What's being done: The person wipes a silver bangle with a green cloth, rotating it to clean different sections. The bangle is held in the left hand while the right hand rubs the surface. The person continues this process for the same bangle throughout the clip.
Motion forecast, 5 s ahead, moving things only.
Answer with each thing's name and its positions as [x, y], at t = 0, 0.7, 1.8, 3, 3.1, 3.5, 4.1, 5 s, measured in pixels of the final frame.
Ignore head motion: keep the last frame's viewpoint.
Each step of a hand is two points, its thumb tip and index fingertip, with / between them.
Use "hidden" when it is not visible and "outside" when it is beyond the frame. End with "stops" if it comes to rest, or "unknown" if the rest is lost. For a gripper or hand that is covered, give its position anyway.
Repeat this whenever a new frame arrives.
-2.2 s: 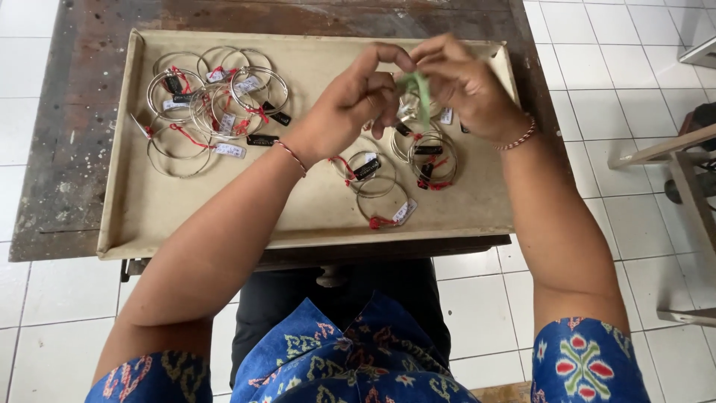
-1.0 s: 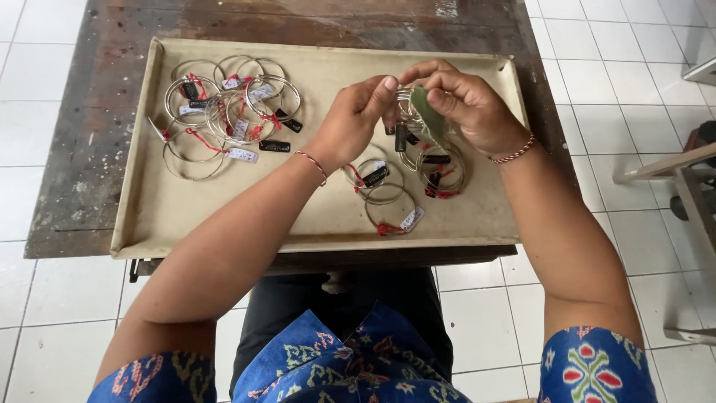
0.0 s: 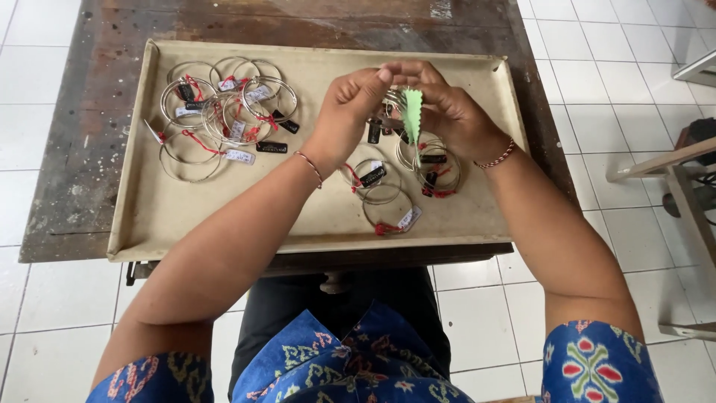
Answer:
silver multi-band bangle with tags: [395, 106] [397, 119] [383, 108] [413, 107] [413, 104] [409, 104] [414, 112] [402, 119]
green polishing cloth: [412, 114] [410, 125] [397, 114] [428, 101] [436, 108] [431, 108] [435, 116] [416, 124]
left hand: [390, 74]/[371, 111] [402, 92]/[376, 119] [378, 70]/[372, 106] [399, 90]/[403, 114] [398, 88]/[401, 113] [395, 84]/[402, 111] [399, 106]/[407, 112] [398, 113]/[398, 125]
right hand: [411, 114]/[388, 82] [409, 108]/[381, 99] [401, 105]/[379, 119] [433, 94]/[407, 106] [442, 96]/[413, 111] [438, 103]/[432, 126] [436, 105]/[420, 114] [415, 109]/[420, 126]

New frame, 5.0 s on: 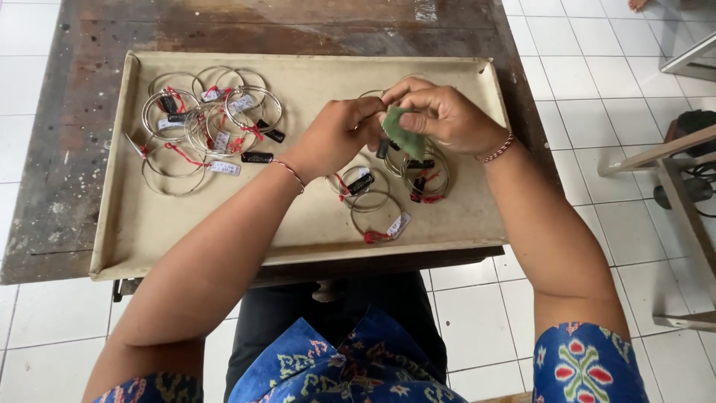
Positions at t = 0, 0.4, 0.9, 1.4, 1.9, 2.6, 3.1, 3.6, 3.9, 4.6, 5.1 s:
silver multi-band bangle with tags: [387, 127] [397, 116] [393, 110] [386, 111] [392, 116] [384, 114] [377, 110] [373, 112] [386, 123] [372, 111] [380, 117]
green polishing cloth: [402, 132] [415, 121] [419, 109] [394, 106] [406, 123] [399, 121] [396, 122] [389, 124] [397, 135] [384, 122] [395, 124]
left hand: [383, 120]/[383, 133] [384, 107]/[391, 119] [378, 92]/[369, 119] [380, 97]/[380, 118] [384, 104]/[382, 121] [379, 86]/[365, 119] [363, 78]/[359, 107] [363, 78]/[357, 114] [386, 118]/[397, 122] [360, 80]/[365, 108] [379, 92]/[380, 120]
right hand: [399, 117]/[405, 133] [410, 109]/[416, 129] [424, 85]/[382, 88] [404, 98]/[402, 102] [407, 106]/[389, 120] [413, 103]/[398, 118] [406, 116]/[379, 119] [398, 116]/[377, 121] [391, 112]/[386, 127] [387, 105]/[383, 127] [398, 117]/[384, 129]

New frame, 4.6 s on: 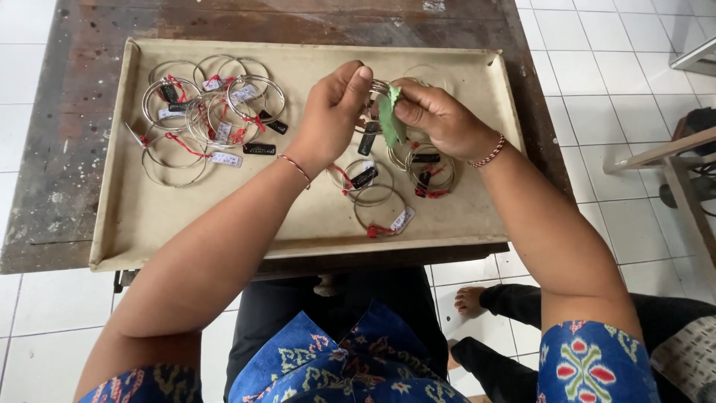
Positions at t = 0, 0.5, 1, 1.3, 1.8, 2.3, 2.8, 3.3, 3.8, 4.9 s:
silver multi-band bangle with tags: [378, 103] [386, 108] [389, 104] [396, 111] [399, 112] [400, 111] [402, 105] [398, 113] [395, 122] [399, 110]
green polishing cloth: [390, 114] [402, 116] [407, 105] [404, 112] [412, 116] [416, 112] [425, 103] [411, 119] [402, 119] [406, 102]
left hand: [366, 71]/[371, 100] [386, 83]/[387, 112] [381, 80]/[377, 101] [393, 104]/[386, 118] [394, 103]/[391, 117] [392, 101]/[390, 112] [389, 88]/[391, 113] [397, 103]/[396, 120] [395, 118]/[391, 126] [391, 96]/[395, 115]
right hand: [393, 97]/[389, 120] [405, 109]/[390, 122] [415, 99]/[391, 101] [404, 105]/[407, 116] [415, 106]/[413, 121] [414, 122]/[416, 124] [425, 94]/[418, 112] [403, 98]/[389, 126] [394, 107]/[395, 130] [402, 92]/[393, 121]

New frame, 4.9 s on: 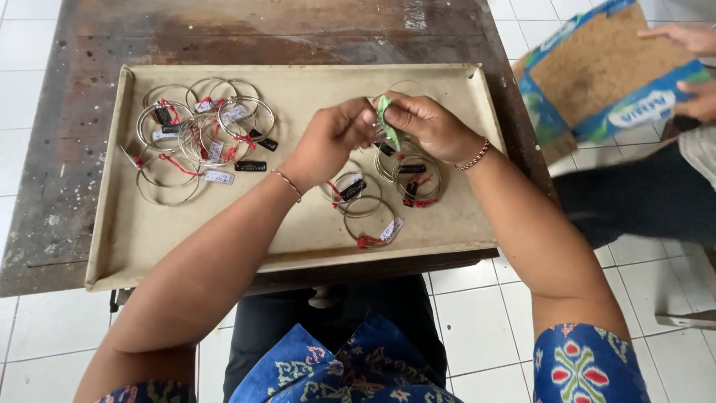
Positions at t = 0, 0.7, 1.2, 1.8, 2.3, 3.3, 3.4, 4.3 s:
silver multi-band bangle with tags: [380, 127] [375, 116] [378, 119] [377, 123] [376, 122] [373, 110] [376, 114] [382, 120]
green polishing cloth: [386, 119] [398, 120] [397, 120] [391, 123] [393, 123] [392, 110] [394, 113] [402, 113]
left hand: [372, 113]/[378, 131] [358, 97]/[367, 118] [363, 104]/[374, 121] [368, 118]/[373, 121] [368, 112]/[379, 122] [360, 101]/[367, 118] [367, 106]/[373, 121] [371, 113]/[373, 132]
right hand: [382, 109]/[375, 137] [394, 119]/[384, 137] [386, 122]/[385, 145] [388, 118]/[386, 140] [387, 120]/[386, 145] [398, 106]/[377, 115] [389, 107]/[370, 115] [410, 100]/[380, 100]

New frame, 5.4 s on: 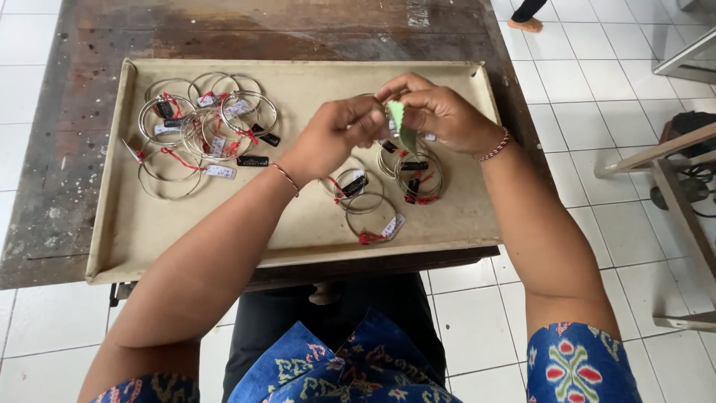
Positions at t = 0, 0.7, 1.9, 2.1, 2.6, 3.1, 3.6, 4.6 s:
green polishing cloth: [401, 123] [406, 121] [399, 131] [419, 121] [421, 117] [417, 117] [418, 128] [404, 130]
left hand: [383, 115]/[386, 134] [372, 101]/[382, 119] [384, 132]/[379, 142] [386, 120]/[389, 139] [382, 117]/[382, 139] [381, 116]/[382, 136] [384, 118]/[380, 145] [388, 130]/[382, 141]
right hand: [396, 117]/[403, 136] [402, 108]/[404, 127] [397, 123]/[385, 135] [425, 100]/[414, 93] [424, 94]/[403, 96] [417, 98]/[392, 98] [417, 111]/[387, 116] [404, 112]/[408, 136]

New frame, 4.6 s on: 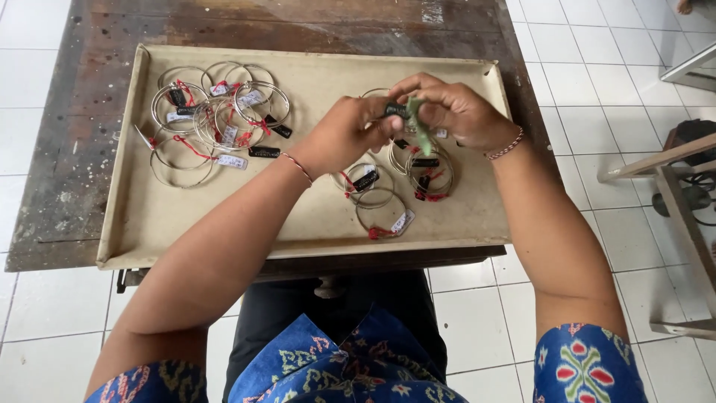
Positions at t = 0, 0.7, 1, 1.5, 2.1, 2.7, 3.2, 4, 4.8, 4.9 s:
silver multi-band bangle with tags: [407, 125] [408, 130] [404, 128] [407, 128] [410, 119] [409, 116] [409, 106] [415, 116] [405, 125] [408, 126]
green polishing cloth: [418, 125] [418, 125] [414, 127] [418, 124] [434, 116] [432, 114] [435, 110] [437, 112] [418, 116] [422, 112]
left hand: [401, 125]/[395, 136] [400, 113]/[398, 136] [399, 119]/[394, 138] [394, 113]/[388, 133] [395, 107]/[404, 121] [397, 112]/[406, 121] [389, 104]/[404, 109] [397, 116]/[407, 125] [394, 109]/[403, 125] [399, 112]/[402, 128]
right hand: [419, 107]/[422, 132] [422, 110]/[426, 135] [416, 117]/[419, 141] [418, 109]/[421, 134] [430, 103]/[416, 124] [429, 90]/[394, 85] [435, 91]/[399, 81] [439, 96]/[437, 131] [430, 95]/[427, 133] [428, 89]/[428, 128]

